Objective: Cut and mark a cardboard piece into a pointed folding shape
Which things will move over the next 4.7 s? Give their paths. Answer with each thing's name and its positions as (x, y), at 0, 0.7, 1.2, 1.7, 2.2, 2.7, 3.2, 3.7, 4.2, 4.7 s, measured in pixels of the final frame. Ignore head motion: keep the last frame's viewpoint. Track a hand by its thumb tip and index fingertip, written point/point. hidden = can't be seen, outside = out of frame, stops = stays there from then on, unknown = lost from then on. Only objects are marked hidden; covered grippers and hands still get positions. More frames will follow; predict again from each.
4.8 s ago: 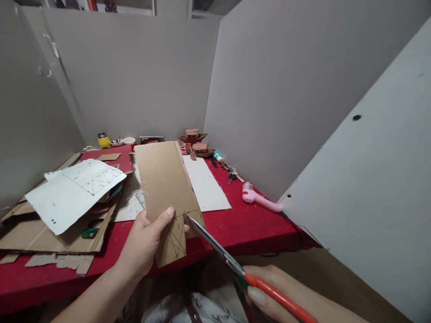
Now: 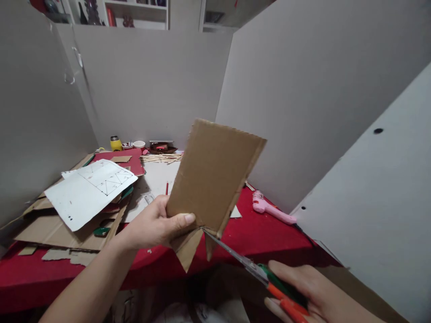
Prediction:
brown cardboard sheet with pen lines: (211, 184) (185, 182) (179, 179) (155, 174) (150, 174) (160, 180) (163, 182) (166, 183) (176, 193) (184, 201)
scissors with orange and green handles: (268, 283) (261, 248) (249, 232) (248, 251) (247, 266) (238, 263) (237, 262) (235, 260) (238, 267) (238, 267)
small triangular cardboard piece: (188, 251) (214, 234) (209, 227) (225, 222) (239, 217) stops
left hand: (197, 215)/(198, 213) (201, 203)/(190, 190) (194, 197)/(183, 184) (170, 185)/(161, 178) (170, 191)/(159, 181) (178, 199)/(168, 187) (180, 200)/(170, 188) (183, 200)/(174, 190) (187, 201)/(177, 192) (190, 208)/(186, 200)
right hand: (264, 309)/(282, 309) (230, 249)/(232, 243) (219, 233)/(226, 233) unknown

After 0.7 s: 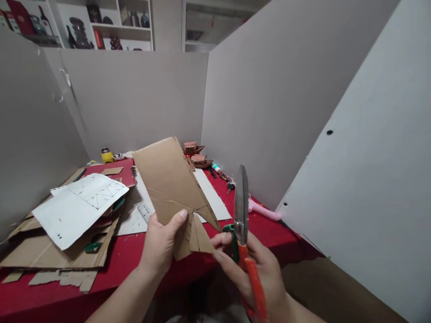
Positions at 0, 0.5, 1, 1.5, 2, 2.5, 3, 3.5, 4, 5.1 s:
brown cardboard sheet with pen lines: (172, 190) (166, 188) (144, 185) (139, 185) (148, 191) (151, 192) (154, 193) (164, 202) (172, 209) (169, 219)
scissors with orange and green handles: (243, 247) (232, 233) (235, 252) (238, 267) (229, 266) (227, 264) (224, 262) (228, 269) (228, 269) (237, 245)
small triangular cardboard piece: (200, 238) (195, 232) (211, 225) (224, 219) stops
left hand: (187, 209)/(178, 198) (181, 205)/(171, 193) (158, 194)/(151, 188) (158, 201)/(148, 191) (165, 207)/(157, 196) (167, 209)/(159, 197) (170, 208)/(163, 199) (173, 209)/(166, 200) (177, 215)/(174, 208) (169, 225)/(169, 225)
right hand: (215, 251)/(218, 246) (206, 237)/(213, 236) unknown

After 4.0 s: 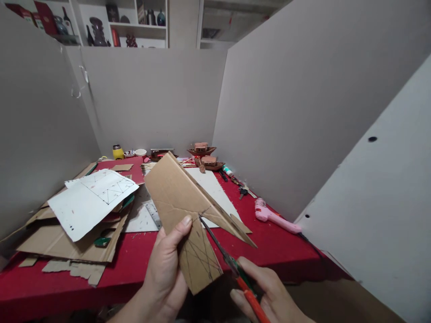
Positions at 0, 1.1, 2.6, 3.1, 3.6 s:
brown cardboard sheet with pen lines: (185, 211) (182, 221) (209, 234) (186, 206) (201, 194)
scissors with orange and green handles: (241, 281) (252, 256) hidden (269, 258) (273, 256)
left hand: (191, 218)/(186, 209) (182, 228)/(182, 227) (211, 242)/(209, 230) (189, 216)/(189, 213) (216, 252)/(216, 243)
right hand: (228, 291)/(238, 291) (239, 260)/(252, 264) unknown

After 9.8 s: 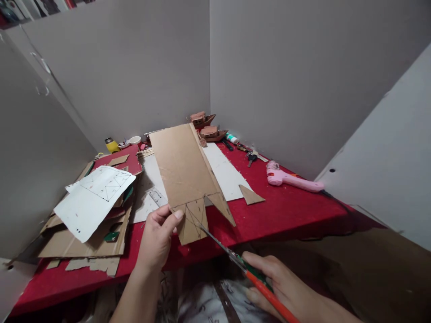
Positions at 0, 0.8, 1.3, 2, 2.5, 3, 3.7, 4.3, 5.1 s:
brown cardboard sheet with pen lines: (186, 178) (186, 176) (187, 174) (193, 176) (189, 173) (188, 172) (177, 173) (179, 172) (185, 181)
scissors with orange and green handles: (247, 271) (248, 273) (250, 273) (254, 274) (261, 278) (254, 274) (250, 274) (254, 274) (250, 274)
left hand: (182, 212)/(185, 212) (189, 230)/(190, 212) (201, 229)/(196, 214) (207, 231)/(203, 218) (205, 227)/(201, 213) (206, 229)/(201, 215) (206, 234)/(195, 219) (206, 235)/(198, 220) (198, 229)/(201, 223)
right hand: (241, 289)/(253, 288) (238, 294)/(253, 287) (244, 292)/(244, 285) (243, 288)/(249, 287) (254, 290)/(240, 286) (245, 291)/(247, 281) (245, 291)/(264, 283) (246, 286)/(271, 285) (243, 289)/(266, 287)

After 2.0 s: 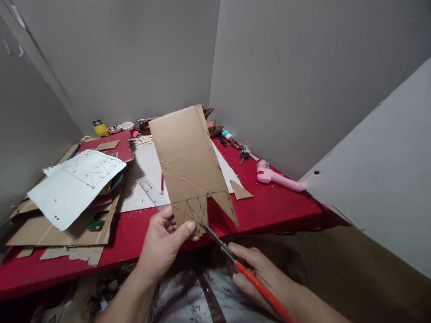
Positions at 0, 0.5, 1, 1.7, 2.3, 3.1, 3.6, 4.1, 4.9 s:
brown cardboard sheet with pen lines: (189, 166) (184, 163) (183, 162) (172, 161) (174, 161) (179, 172) (190, 175) (189, 175) (158, 168)
left hand: (198, 223)/(195, 209) (197, 219)/(193, 205) (198, 221)/(193, 206) (198, 226)/(186, 210) (198, 227)/(190, 211) (190, 221)/(192, 214) (194, 221)/(192, 209) (196, 225)/(195, 212) (182, 200)/(179, 199)
right hand: (228, 277)/(231, 275) (238, 280)/(223, 274) (229, 280)/(230, 270) (228, 280)/(247, 272) (230, 275)/(253, 274) (227, 278)/(248, 275) (224, 282)/(241, 280) (224, 283)/(243, 285) unknown

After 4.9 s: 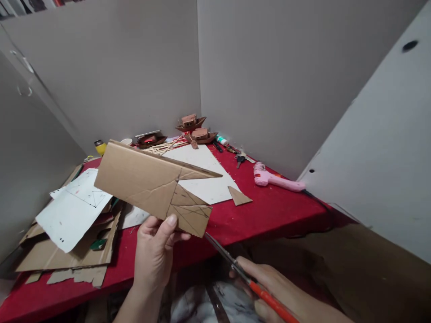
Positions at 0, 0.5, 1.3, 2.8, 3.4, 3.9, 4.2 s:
brown cardboard sheet with pen lines: (152, 185) (153, 186) (158, 188) (159, 189) (164, 195) (164, 197) (172, 200)
left hand: (175, 214)/(173, 213) (186, 217)/(183, 223) (189, 220)/(189, 222) (188, 220)/(188, 220) (190, 224)/(192, 225) (190, 223)/(192, 222) (194, 226)/(198, 226)

